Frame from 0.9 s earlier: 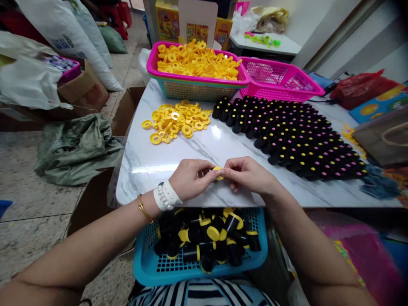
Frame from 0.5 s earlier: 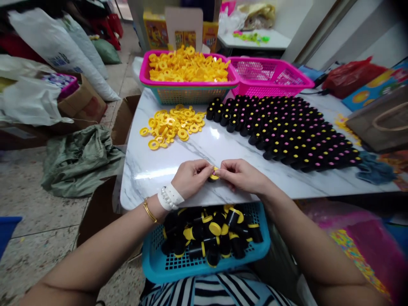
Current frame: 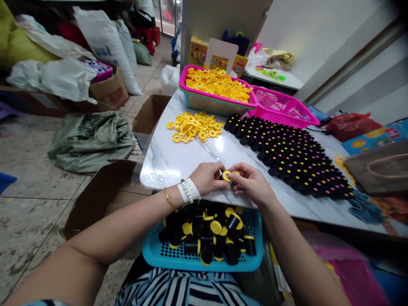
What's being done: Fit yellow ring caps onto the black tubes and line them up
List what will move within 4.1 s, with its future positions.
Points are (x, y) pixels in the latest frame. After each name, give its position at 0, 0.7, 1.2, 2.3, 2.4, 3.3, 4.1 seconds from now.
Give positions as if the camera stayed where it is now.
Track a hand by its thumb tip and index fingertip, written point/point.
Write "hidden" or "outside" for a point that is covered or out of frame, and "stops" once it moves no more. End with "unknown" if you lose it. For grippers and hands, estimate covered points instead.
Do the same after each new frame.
yellow ring cap: hidden hidden hidden (222, 163) (235, 170) (240, 171) (234, 156)
left hand: (231, 187)/(226, 178) (232, 185)/(229, 178) (229, 186)/(225, 178) (220, 170)/(216, 174) (233, 170)/(228, 172) (231, 157)/(231, 151) (235, 165)/(228, 161)
right hand: (227, 175)/(229, 173) (236, 172)/(233, 174) (225, 176)/(226, 172) (235, 179)/(234, 163) (238, 174)/(233, 166) (244, 171)/(241, 169) (236, 151)/(238, 154)

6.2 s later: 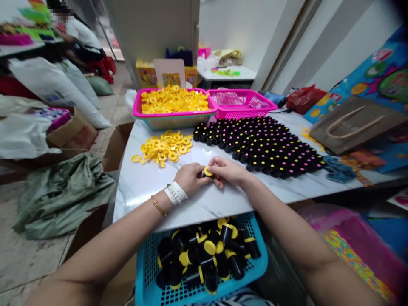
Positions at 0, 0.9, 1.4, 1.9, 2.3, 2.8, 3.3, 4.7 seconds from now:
black tube: hidden hidden hidden (202, 162) (200, 172) (198, 172) (199, 173) (203, 176)
yellow ring cap: hidden (213, 170) (219, 173) (219, 173) (213, 174) (201, 171) stops
left hand: (211, 179)/(208, 179) (223, 163)/(222, 155) (211, 141)/(211, 139) (202, 162)/(201, 163) (206, 177)/(203, 166) (207, 178)/(204, 173) (208, 178)/(202, 175) (204, 166)/(206, 177)
right hand: (206, 170)/(209, 170) (219, 185)/(219, 175) (219, 173)/(215, 174) (220, 173)/(214, 167) (211, 174)/(210, 169) (199, 169)/(202, 166) (199, 168)/(206, 167) (201, 165)/(206, 168)

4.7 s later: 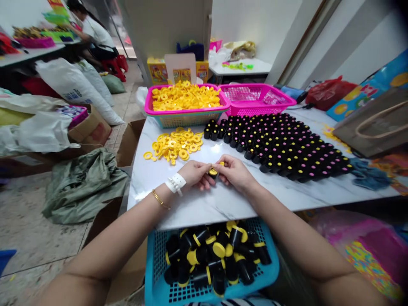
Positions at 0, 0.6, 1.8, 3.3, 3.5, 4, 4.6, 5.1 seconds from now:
black tube: hidden hidden (205, 131) (198, 168) (198, 168) (197, 170) stops
left hand: (215, 166)/(216, 177) (210, 157)/(216, 177) (209, 136)/(204, 132) (207, 173)/(201, 173) (208, 174)/(202, 172) (203, 167)/(202, 174) (203, 164)/(201, 168) (198, 156)/(201, 167)
right hand: (211, 165)/(216, 168) (210, 174)/(214, 172) (222, 238)/(223, 238) (203, 168)/(199, 161) (201, 169)/(195, 164) (199, 170)/(196, 165) (208, 169)/(203, 162) (197, 168)/(197, 166)

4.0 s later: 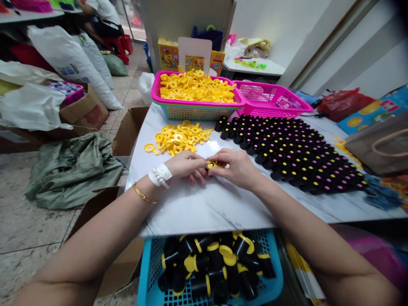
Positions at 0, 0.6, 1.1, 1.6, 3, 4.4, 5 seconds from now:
yellow ring cap: hidden hidden hidden (234, 155) (225, 168) (229, 172) hidden
left hand: (215, 166)/(212, 174) (214, 162)/(212, 167) (209, 152)/(211, 166) (219, 165)/(214, 167) (231, 170)/(224, 173) (238, 173)/(226, 171) (197, 152)/(192, 146)
right hand: (210, 169)/(206, 163) (221, 170)/(214, 161) (208, 167)/(207, 164) (226, 182)/(221, 177) (223, 160)/(230, 163) (232, 156)/(231, 166) (225, 208)/(223, 216)

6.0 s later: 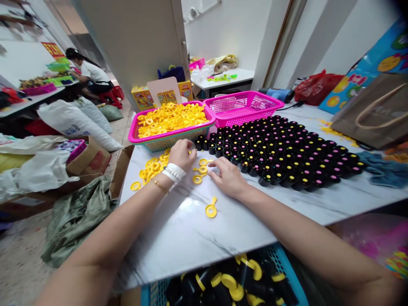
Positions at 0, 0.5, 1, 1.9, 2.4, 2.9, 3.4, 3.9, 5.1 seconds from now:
yellow ring cap: (203, 162) (207, 169) (237, 188) (240, 251) (244, 237) (238, 234) (207, 219) (203, 224) (211, 242)
black tube: hidden (194, 148) (197, 206) (201, 217) (201, 217) (205, 216) (209, 217) hidden (207, 233)
left hand: (195, 152)/(194, 148) (198, 152)/(194, 147) (198, 215)/(198, 205) (196, 178)/(196, 178) (203, 150)/(202, 150) (205, 218)/(205, 218) (212, 230)/(210, 213) (207, 219)/(211, 228) (223, 259)/(215, 238)
right hand: (210, 173)/(208, 168) (212, 177)/(207, 174) (246, 213)/(236, 193) (238, 255)/(235, 255) (237, 244)/(234, 246) (237, 230)/(228, 225) (210, 210)/(211, 217) (202, 213)/(200, 208) (212, 261)/(209, 232)

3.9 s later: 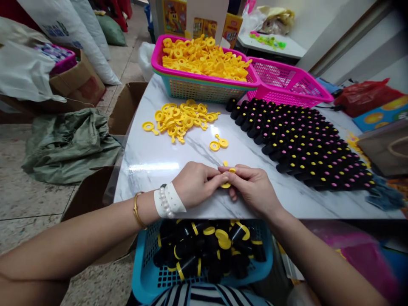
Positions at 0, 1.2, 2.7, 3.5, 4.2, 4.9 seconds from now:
yellow ring cap: (224, 167) (224, 167) (224, 167) (311, 197) (279, 178) (282, 180)
yellow ring cap: (226, 182) (230, 199) hidden hidden hidden hidden
black tube: hidden hidden hidden (291, 163) (268, 176) (271, 178)
left hand: (229, 179)/(227, 188) (234, 216)/(228, 197) (246, 174)/(246, 172) (289, 169)/(292, 164) (274, 185)/(274, 178) (279, 189)/(283, 183)
right hand: (225, 171)/(218, 167) (224, 214)/(226, 190) (239, 214)/(247, 186) (313, 205)/(306, 193) (286, 176)/(278, 175) (292, 176)/(285, 177)

